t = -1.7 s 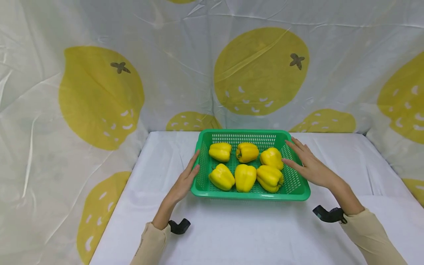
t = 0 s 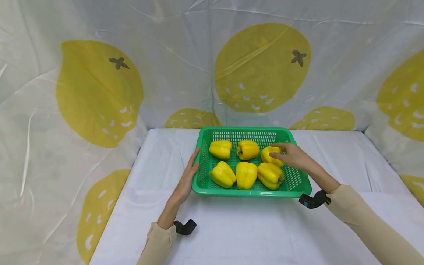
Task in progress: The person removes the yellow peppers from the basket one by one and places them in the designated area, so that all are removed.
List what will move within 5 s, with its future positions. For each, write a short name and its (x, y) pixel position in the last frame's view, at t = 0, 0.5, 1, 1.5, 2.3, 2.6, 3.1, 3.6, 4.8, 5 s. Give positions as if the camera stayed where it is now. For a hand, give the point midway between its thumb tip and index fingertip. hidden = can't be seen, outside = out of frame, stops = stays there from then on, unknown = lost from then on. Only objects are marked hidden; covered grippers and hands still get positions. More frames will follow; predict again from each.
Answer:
yellow bell pepper: (272, 156) (270, 155) (268, 153) (268, 152) (268, 152) (270, 148) (285, 137) (312, 138) (315, 150) (314, 151)
right hand: (266, 150) (265, 149) (260, 147) (259, 147) (259, 148) (261, 143) (280, 131) (308, 132) (314, 144) (313, 145)

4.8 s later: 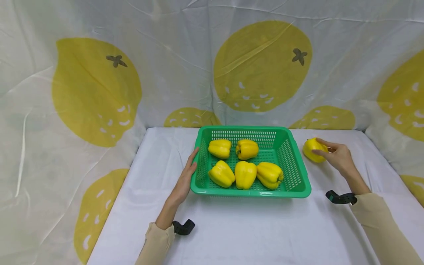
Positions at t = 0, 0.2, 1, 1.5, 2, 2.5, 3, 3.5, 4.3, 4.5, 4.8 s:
right hand: (313, 143) (313, 145) (312, 147) (312, 145) (308, 126) (280, 119) (261, 121) (251, 126) (245, 136) (244, 138) (242, 142)

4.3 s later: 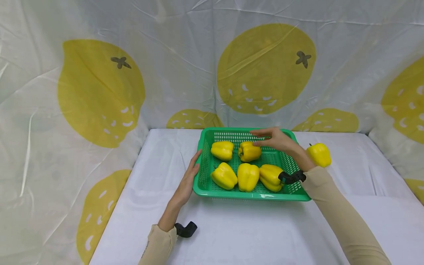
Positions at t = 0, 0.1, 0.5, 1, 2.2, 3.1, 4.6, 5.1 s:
yellow bell pepper: (250, 152) (250, 152) (250, 152) (249, 152) (250, 151) (265, 136) (333, 137) (344, 142)
right hand: (248, 139) (247, 140) (245, 145) (245, 149) (243, 149) (260, 132) (331, 130) (343, 135)

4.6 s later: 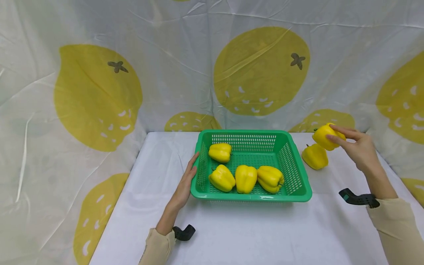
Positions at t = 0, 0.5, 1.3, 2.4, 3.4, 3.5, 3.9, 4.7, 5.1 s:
yellow bell pepper: (329, 137) (340, 141) (340, 154) (336, 155) stops
right hand: (327, 130) (339, 135) (341, 147) (339, 149) (332, 133) (326, 130) (298, 120) (243, 123) (230, 131)

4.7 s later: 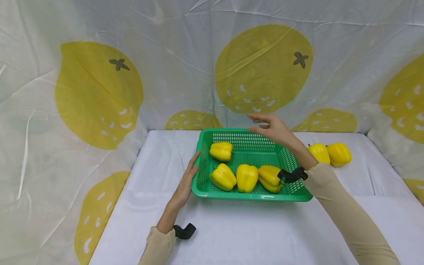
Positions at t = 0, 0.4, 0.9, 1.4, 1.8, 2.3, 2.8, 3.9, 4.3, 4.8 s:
yellow bell pepper: (221, 152) (221, 152) (221, 152) (221, 152) (220, 152) (219, 153) (219, 153) (231, 150) (233, 151) (236, 152)
right hand: (244, 122) (232, 130) (224, 137) (218, 142) (218, 148) (216, 150) (216, 151) (226, 148) stops

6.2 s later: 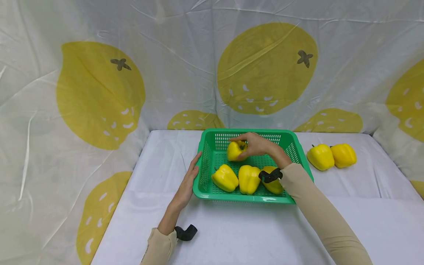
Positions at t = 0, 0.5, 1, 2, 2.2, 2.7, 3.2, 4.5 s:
yellow bell pepper: (237, 151) (236, 150) (235, 150) (235, 151) (237, 151) (237, 148) (241, 138) (365, 144)
right hand: (229, 150) (230, 149) (230, 149) (227, 148) (227, 148) (227, 145) (231, 133) (359, 135)

